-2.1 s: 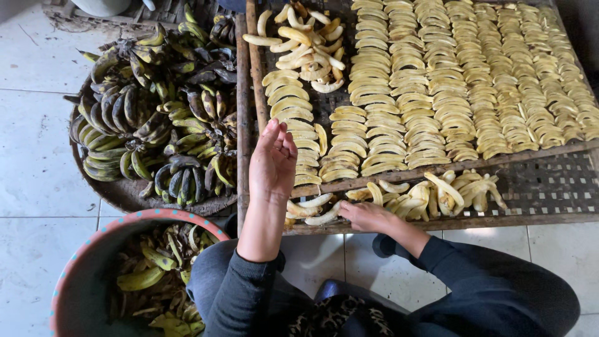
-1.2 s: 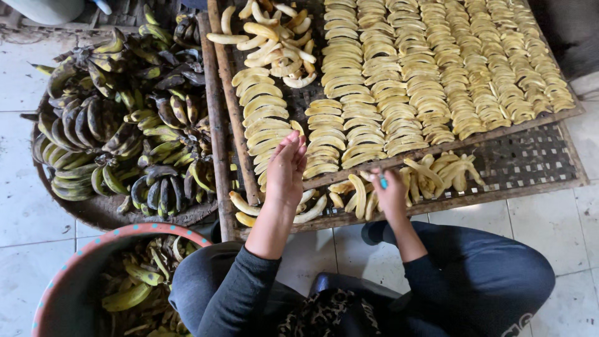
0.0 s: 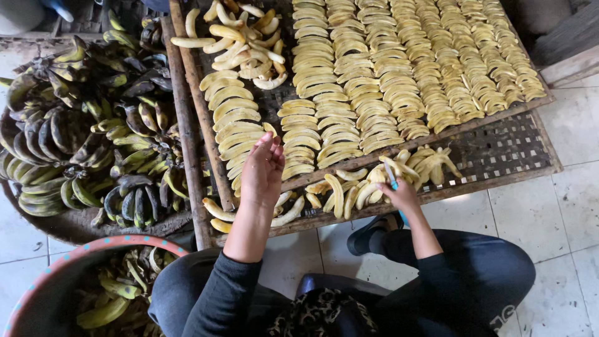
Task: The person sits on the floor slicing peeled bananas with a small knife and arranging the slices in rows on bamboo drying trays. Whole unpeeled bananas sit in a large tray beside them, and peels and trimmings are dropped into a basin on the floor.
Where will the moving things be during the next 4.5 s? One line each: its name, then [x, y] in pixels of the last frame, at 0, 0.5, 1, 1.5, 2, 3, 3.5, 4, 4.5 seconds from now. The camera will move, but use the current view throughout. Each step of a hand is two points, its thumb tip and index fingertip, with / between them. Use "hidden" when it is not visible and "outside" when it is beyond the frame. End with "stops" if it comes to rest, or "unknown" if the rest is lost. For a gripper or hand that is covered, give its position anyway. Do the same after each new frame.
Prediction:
small knife with teal handle: [395, 187] [403, 164] [296, 111] [293, 110] [381, 132] [333, 127] [294, 86] [294, 90] [294, 83]
thin banana slice: hidden [385, 155] [276, 119] stops
curved banana slice: hidden hidden hidden hidden hidden [325, 137] [276, 93] stops
left hand: [267, 138]/[268, 136] [259, 134]/[262, 133] [238, 135]/[241, 132] [238, 134]/[241, 133] [237, 128]/[241, 129] [233, 131]/[238, 129] [224, 139]/[231, 136] [227, 141]/[234, 136] [230, 138]/[238, 135]
right hand: [375, 180]/[386, 183] [386, 156]/[389, 162] [281, 115]/[291, 112] [285, 116]/[290, 116] [367, 138]/[369, 135] [323, 138]/[324, 134] [284, 100]/[282, 97] [287, 96]/[291, 90] [282, 78]/[286, 76]

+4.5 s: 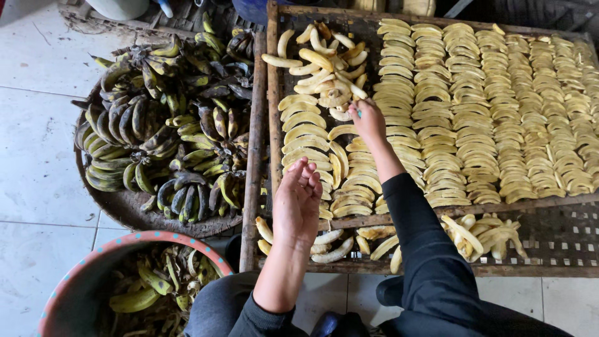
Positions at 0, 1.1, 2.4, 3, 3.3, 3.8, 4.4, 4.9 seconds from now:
small knife with teal handle: [358, 112] [396, 179] hidden [320, 278] [318, 274] [313, 277] [422, 250] [414, 245]
pale curved peeled banana: [342, 115] [363, 168] [360, 254] stops
left hand: [296, 164]/[303, 161] [295, 153]/[301, 152] [276, 155]/[262, 165] [266, 150]/[270, 162] [270, 136]/[265, 146] [264, 139]/[260, 148] stops
right hand: [348, 105]/[353, 104] [379, 175]/[379, 176] [306, 266]/[307, 255] [316, 247]/[317, 253] [312, 244]/[313, 252] [308, 247]/[308, 256] [395, 228]/[386, 208] [390, 231]/[378, 216]

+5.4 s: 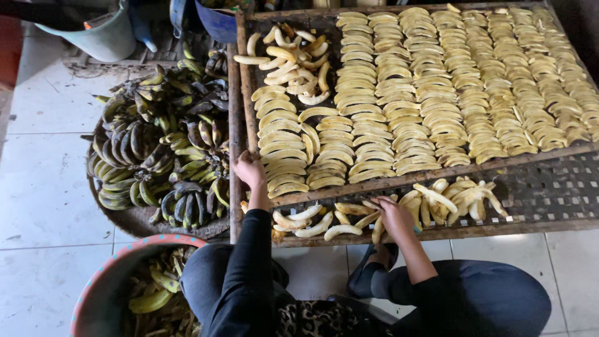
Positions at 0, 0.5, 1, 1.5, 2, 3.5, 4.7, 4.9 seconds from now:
small knife with teal handle: [400, 219] [390, 216] [362, 116] [360, 86] [328, 67] [319, 82] [348, 131] [315, 78]
left hand: [249, 148]/[240, 139] [329, 163]/[321, 149] [354, 141]/[346, 130] [343, 167]/[335, 156] [330, 163]/[329, 152] [281, 108]/[276, 102] [273, 123]/[271, 118] [275, 122]/[273, 119]
right hand: [380, 208]/[372, 198] [372, 202]/[380, 186] [352, 99]/[354, 100] [342, 81]/[340, 76] [314, 68]/[316, 64] [312, 90]/[316, 80] [341, 142]/[348, 137] [306, 79]/[309, 71]

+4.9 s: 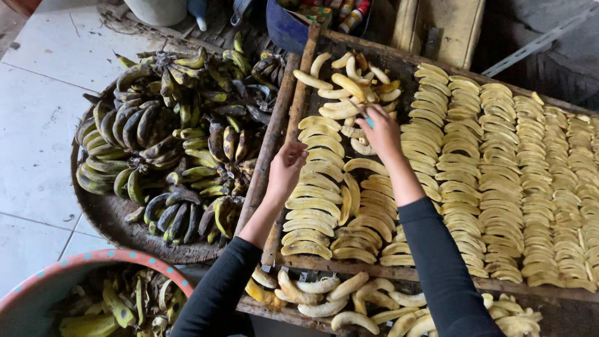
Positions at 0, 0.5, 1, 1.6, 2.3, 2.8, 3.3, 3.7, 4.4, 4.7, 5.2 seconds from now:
small knife with teal handle: [366, 119] [359, 114] [338, 169] [331, 186] [337, 168] [336, 158] [355, 158] [359, 113] [333, 280] [343, 233] [390, 151]
cream peeled banana: [339, 112] [343, 111] [299, 155] [302, 152] [317, 167] [324, 172] [312, 184] [291, 173] [256, 170] [261, 170] [272, 174]
short peeled banana: [360, 132] [360, 132] [360, 132] [360, 132] [360, 132] [360, 132] [360, 132] [356, 133] [314, 276] [319, 287] [319, 287]
left hand: [306, 151]/[305, 147] [303, 149]/[302, 145] [269, 126]/[285, 111] [276, 125]/[289, 122] [296, 133]/[308, 137] [310, 144]/[320, 145] [306, 158]/[323, 150] [276, 153]/[288, 153] [251, 152]/[250, 147] [258, 151]/[257, 149] [271, 159]/[268, 157]
right hand: [355, 117]/[362, 109] [353, 125]/[359, 110] [327, 175]/[324, 163] [337, 190]/[328, 167] [337, 173]/[329, 151] [337, 164]/[331, 147] [340, 152]/[339, 137] [354, 117]/[359, 110] [328, 297]/[323, 277] [328, 244]/[330, 228] [387, 163]/[386, 147]

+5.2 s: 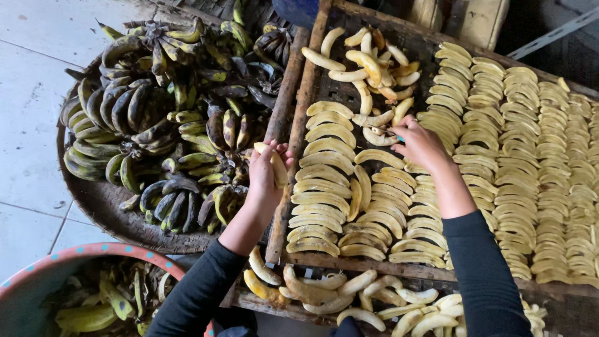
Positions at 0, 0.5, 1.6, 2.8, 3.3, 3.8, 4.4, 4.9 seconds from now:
small knife with teal handle: [399, 138] [405, 201] [386, 155] [396, 158] [398, 119] [392, 163] [372, 156] [383, 138]
cream peeled banana: [275, 163] [281, 166] [296, 177] [292, 178] [312, 169] [307, 153] [305, 150] [321, 154]
long pale banana slice: hidden hidden hidden hidden hidden [316, 163] [316, 157] [351, 152]
curved peeled banana: [380, 139] [376, 212] [333, 277] stops
orange-tinged peeled banana: [402, 110] [402, 110] [402, 110] [402, 110] [400, 110] [365, 140] [360, 160] [330, 230]
left hand: [273, 145]/[270, 142] [280, 146]/[278, 144] [298, 158]/[296, 156] [295, 160]/[292, 157] [307, 155]/[316, 149] [315, 151]/[317, 144] [312, 152]/[312, 137] [333, 151]/[330, 137]
right hand: [394, 150]/[395, 133] [396, 221]/[386, 211] [379, 169]/[379, 161] [381, 159]/[380, 157] [385, 124]/[407, 111] [379, 170]/[384, 162] [364, 171]/[358, 154] [358, 147]/[359, 143]

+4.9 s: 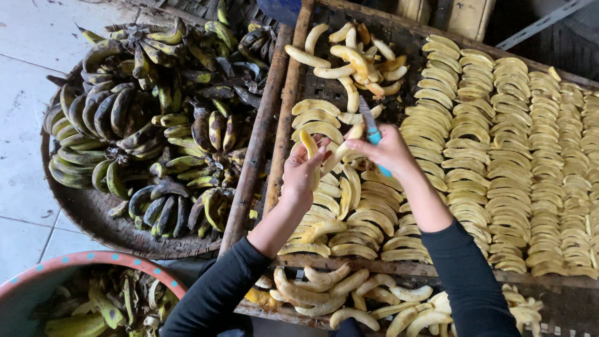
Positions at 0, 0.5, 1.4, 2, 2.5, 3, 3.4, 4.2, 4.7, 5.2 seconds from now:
small knife with teal handle: [373, 135] [396, 134] [362, 126] [383, 113] [365, 118] [368, 116] [342, 132] [339, 191] [347, 178] [351, 166]
cream peeled banana: [311, 153] [305, 157] [347, 133] [367, 134] stops
long pale banana slice: [343, 150] [366, 141] stops
long pale peeled banana: [354, 118] [354, 118] [354, 118] [354, 118] [354, 119] [360, 123] [328, 148] [304, 152] [321, 166] [330, 176]
left hand: [323, 149]/[320, 135] [315, 151]/[312, 141] [336, 146]/[334, 132] [318, 150]/[314, 136] [314, 148]/[312, 136] [312, 148]/[312, 139] [308, 134]/[300, 112] [273, 121]/[290, 115] [298, 130]/[314, 130] [315, 134]/[328, 141]
right hand: [349, 144]/[350, 140] [381, 144]/[381, 133] [356, 143]/[351, 133] [372, 123]/[380, 116] [360, 127]/[361, 107] [363, 130]/[365, 114] [327, 147]/[338, 134] [346, 196]/[336, 170] [347, 183]/[340, 159] [350, 172]/[344, 148]

